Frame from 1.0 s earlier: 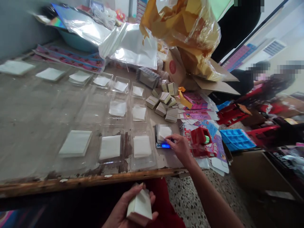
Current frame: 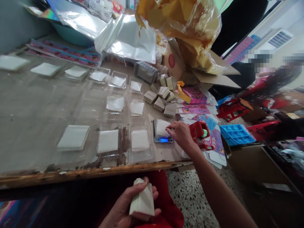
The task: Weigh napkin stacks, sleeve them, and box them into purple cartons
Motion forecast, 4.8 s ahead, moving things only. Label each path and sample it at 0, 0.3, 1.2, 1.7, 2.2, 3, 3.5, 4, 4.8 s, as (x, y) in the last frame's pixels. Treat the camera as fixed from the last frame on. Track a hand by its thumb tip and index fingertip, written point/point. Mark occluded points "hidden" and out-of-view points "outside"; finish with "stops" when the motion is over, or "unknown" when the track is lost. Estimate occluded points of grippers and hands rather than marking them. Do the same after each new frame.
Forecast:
thick stack of white napkins: (143, 201) (140, 200) (140, 197) (144, 210) (141, 213) (141, 199) (145, 210) (147, 199) (142, 193)
single white napkin: hidden hidden (166, 130) (153, 186) (151, 186) (145, 193) hidden hidden hidden
left hand: (147, 181)/(146, 180) (143, 181)/(145, 179) (146, 181)/(146, 173) (149, 188)/(153, 183) (147, 188)/(149, 184) (142, 186)/(147, 169) (150, 191)/(152, 180) (149, 177)/(153, 178) (143, 174)/(149, 171)
right hand: (167, 129)/(166, 130) (165, 130)/(165, 130) (171, 134)/(170, 134) (161, 189)/(162, 188) (155, 191)/(152, 179) (151, 210)/(144, 204) (151, 205)/(152, 209) (158, 191)/(156, 195) (166, 126)/(165, 127)

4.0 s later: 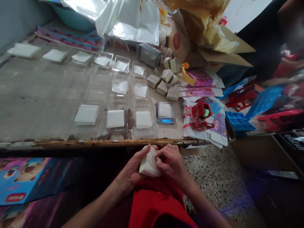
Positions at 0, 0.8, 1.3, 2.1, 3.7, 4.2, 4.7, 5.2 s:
thick stack of white napkins: (149, 163) (145, 158) (146, 160) (150, 161) (149, 162) (142, 160) (143, 161) (146, 164)
left hand: (151, 147)/(155, 148) (146, 144)/(152, 143) (148, 147)/(153, 145) (152, 146)/(154, 146) (149, 149)/(153, 147) (142, 147)/(146, 144) (144, 149)/(147, 146) (149, 152)/(151, 148)
right hand: (158, 158)/(157, 160) (168, 107)/(167, 109) (170, 107)/(169, 108) (156, 158)/(156, 157) unknown

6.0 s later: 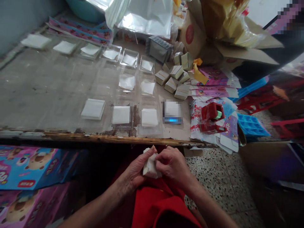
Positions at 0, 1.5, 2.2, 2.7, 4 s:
right hand: (160, 162)/(156, 166) (153, 172)/(154, 165) (161, 167)/(154, 167) (183, 129)/(180, 131) (181, 112)/(181, 107)

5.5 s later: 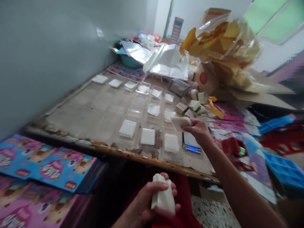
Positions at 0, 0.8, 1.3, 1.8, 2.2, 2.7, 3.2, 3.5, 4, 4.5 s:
thick stack of white napkins: (163, 197) (112, 188) (145, 178) (175, 168) (186, 173) (186, 186) (181, 186) (179, 185) (176, 184) (179, 186)
small stack of white napkins: (181, 122) (102, 124) stops
small stack of white napkins: hidden hidden hidden hidden hidden hidden hidden hidden (181, 175) (205, 130)
left hand: (164, 185)/(164, 174) (115, 173)/(120, 167) (150, 163)/(148, 157) (177, 154)/(181, 156) (186, 157)/(189, 160) (184, 167)/(188, 170) (180, 168)/(183, 172) (177, 166)/(177, 172) (175, 163)/(180, 166) (183, 171)/(181, 172)
right hand: (180, 127)/(180, 128) (98, 136)/(101, 125) (197, 143)/(195, 141) (186, 179)/(182, 167) (199, 175)/(191, 172) (204, 191)/(194, 186) (194, 189)/(185, 184) (192, 191)/(186, 184) (185, 180)/(182, 182) (205, 135)/(203, 133)

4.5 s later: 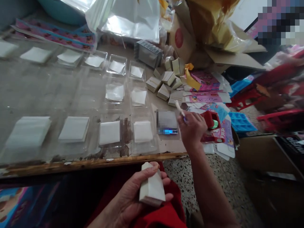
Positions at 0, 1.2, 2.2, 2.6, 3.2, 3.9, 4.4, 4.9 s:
thick stack of white napkins: (152, 186) (153, 183) (148, 196) (149, 195) (150, 194) (151, 194) (150, 194) (151, 189)
small stack of white napkins: (181, 110) (167, 119) stops
single white napkin: hidden hidden hidden hidden hidden hidden (158, 185) (166, 160)
left hand: (156, 168)/(156, 166) (159, 169)/(157, 165) (153, 172)/(157, 174) (152, 171)/(153, 175) (152, 170)/(152, 176) (151, 169)/(150, 177) (151, 170)/(156, 174) (153, 167)/(155, 168)
right hand: (181, 116)/(179, 114) (178, 117)/(180, 117) (153, 215)/(155, 195) (155, 212)/(156, 195) (157, 207)/(157, 193) (160, 199)/(159, 187) (161, 183)/(158, 179) (172, 150)/(171, 154)

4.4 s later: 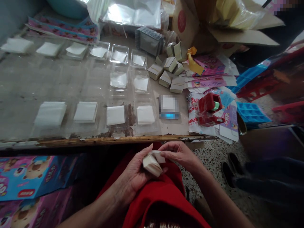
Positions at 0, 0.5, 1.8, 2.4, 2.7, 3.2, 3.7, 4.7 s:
single white napkin: (158, 156) (166, 136) hidden hidden hidden hidden hidden hidden
left hand: (153, 146)/(158, 151) (154, 143)/(156, 146) (158, 144)/(157, 148) (152, 144)/(150, 148) (150, 143)/(149, 148) (151, 145)/(154, 148) (149, 142)/(153, 146) (153, 144)/(152, 146)
right hand: (161, 154)/(158, 153) (171, 127)/(170, 131) (184, 109)/(183, 105) (177, 111)/(176, 110) (160, 135)/(160, 134) (147, 167)/(149, 158) (161, 140)/(163, 142) (178, 104)/(177, 103)

